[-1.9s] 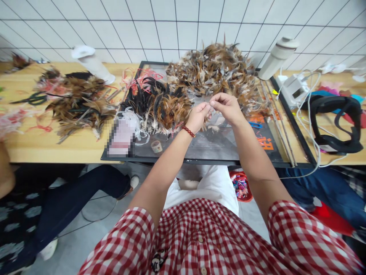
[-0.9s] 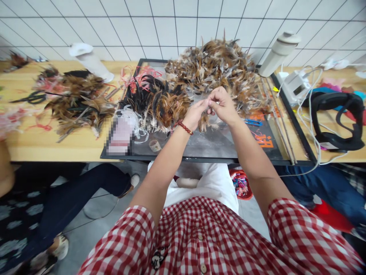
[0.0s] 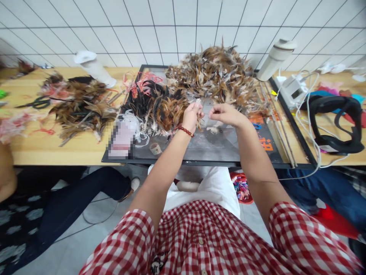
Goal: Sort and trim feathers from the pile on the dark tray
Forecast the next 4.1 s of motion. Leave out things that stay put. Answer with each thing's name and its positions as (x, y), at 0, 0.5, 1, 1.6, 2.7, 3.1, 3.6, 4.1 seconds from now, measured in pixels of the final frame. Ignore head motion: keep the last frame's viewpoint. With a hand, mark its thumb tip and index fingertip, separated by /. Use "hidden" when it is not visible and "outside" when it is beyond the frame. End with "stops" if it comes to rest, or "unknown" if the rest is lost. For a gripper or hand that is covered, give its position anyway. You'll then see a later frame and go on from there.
pale downy feather: (213, 130) (206, 121) (205, 109) hidden hidden hidden hidden hidden
left hand: (201, 99)/(200, 107) (198, 100)/(198, 107) (204, 101)/(203, 107) (205, 104)/(204, 112) (203, 98)/(201, 110) (195, 96)/(196, 108) (191, 93)/(194, 105) (199, 97)/(200, 105)
right hand: (209, 118)/(209, 119) (204, 121)/(206, 121) (202, 104)/(209, 105) (204, 102)/(208, 102) (221, 109)/(217, 109) (221, 109)/(213, 108) (208, 111)/(206, 113) (202, 103)/(208, 106)

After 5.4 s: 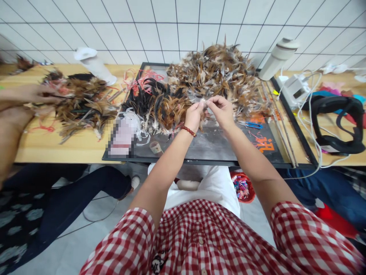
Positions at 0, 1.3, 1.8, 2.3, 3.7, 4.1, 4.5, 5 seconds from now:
small bunch of brown feathers: (202, 112) (195, 110) (200, 109) (201, 109) (202, 108) (201, 108) (203, 109) (206, 111)
left hand: (206, 96)/(206, 104) (191, 90)/(195, 102) (200, 93)/(202, 103) (202, 94)/(204, 101) (203, 96)/(201, 103) (202, 95)/(201, 103) (204, 95)/(203, 102) (211, 97)/(207, 109)
right hand: (205, 99)/(206, 104) (206, 116)/(204, 116) (203, 101)/(206, 106) (203, 101)/(211, 102) (202, 102)/(205, 104) (199, 106)/(198, 105) (203, 101)/(204, 101) (207, 101)/(208, 102)

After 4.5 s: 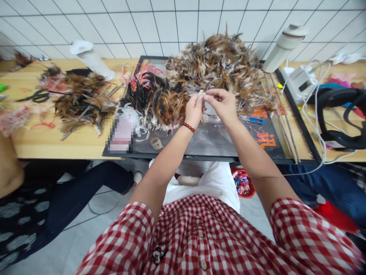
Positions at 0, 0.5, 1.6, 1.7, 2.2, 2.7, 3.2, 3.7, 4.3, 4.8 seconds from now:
small bunch of brown feathers: (202, 104) (205, 106) (206, 111) (205, 110) (206, 114) (206, 112) (205, 110) stops
left hand: (204, 89)/(203, 97) (210, 91)/(207, 103) (207, 90)/(210, 97) (207, 90)/(210, 97) (214, 96)/(215, 100) (213, 97)/(210, 106) (210, 94)/(209, 103) (208, 100)/(209, 104) (206, 100)/(204, 105) (205, 101)/(206, 104)
right hand: (202, 96)/(204, 95) (206, 96)/(208, 96) (210, 96)/(201, 90) (211, 95)/(203, 87) (209, 97)/(206, 100) (210, 90)/(208, 95) (208, 90)/(213, 97) (209, 92)/(213, 96) (205, 99)/(208, 100) (208, 97)/(206, 101)

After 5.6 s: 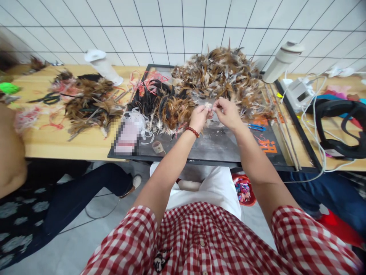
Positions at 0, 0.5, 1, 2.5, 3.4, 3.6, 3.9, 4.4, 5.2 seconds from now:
small bunch of brown feathers: (206, 115) (205, 111) (208, 113) (209, 115) (208, 113) (202, 111) (205, 113) (213, 123) (207, 120)
thin pink string: hidden hidden hidden hidden hidden hidden (256, 140) (251, 129) (216, 103)
left hand: (209, 107)/(209, 111) (206, 103)/(207, 108) (211, 107)/(210, 113) (215, 105)/(213, 111) (211, 103)/(211, 111) (206, 94)/(207, 104) (209, 99)/(209, 109) (217, 113)/(218, 119) (214, 102)/(210, 112)
right hand: (210, 108)/(214, 111) (210, 110)/(213, 112) (210, 103)/(213, 108) (212, 97)/(211, 105) (213, 97)/(216, 101) (239, 96)/(238, 95) (249, 114)/(247, 114) (251, 123)/(251, 123) (213, 85)/(220, 91)

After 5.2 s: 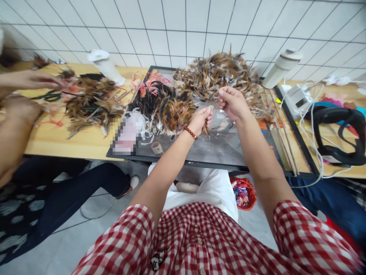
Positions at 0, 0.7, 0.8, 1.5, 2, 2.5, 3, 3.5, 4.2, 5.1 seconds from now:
small bunch of brown feathers: (207, 122) (215, 125) (214, 123) (211, 122) (207, 117) (206, 116) (205, 118) (205, 119) (207, 120) (204, 115)
thin pink string: (216, 105) (220, 114) (220, 113) (214, 113) (210, 111) (211, 108) (210, 108) (212, 107) (211, 108) (208, 109)
left hand: (215, 105)/(210, 114) (222, 117)/(219, 124) (219, 111)/(217, 119) (212, 117)/(214, 122) (208, 111)/(210, 115) (210, 101)/(210, 111) (210, 99)/(209, 104) (211, 101)/(210, 108) (213, 104)/(210, 109) (210, 99)/(208, 108)
right hand: (213, 88)/(220, 94) (211, 101)/(220, 105) (213, 102)/(221, 106) (215, 111)/(212, 114) (211, 115)/(211, 118) (214, 107)/(213, 107) (209, 109)/(212, 113) (214, 106)/(216, 108) (210, 108)/(211, 109) (209, 112)/(207, 111)

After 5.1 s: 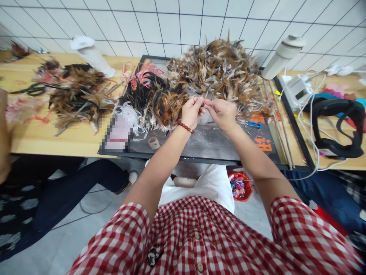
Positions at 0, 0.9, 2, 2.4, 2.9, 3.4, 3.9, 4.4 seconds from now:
left hand: (206, 92)/(204, 101) (207, 96)/(203, 102) (207, 107)/(206, 109) (206, 106)/(205, 107) (206, 104)/(201, 104) (209, 105)/(204, 103) (207, 106)/(206, 104) (208, 102)/(207, 102)
right hand: (205, 106)/(203, 105) (212, 103)/(208, 104) (205, 107)/(206, 107) (207, 107)/(208, 110) (206, 112)/(206, 110) (208, 110)/(208, 111) (206, 110)/(206, 112) (208, 102)/(207, 102)

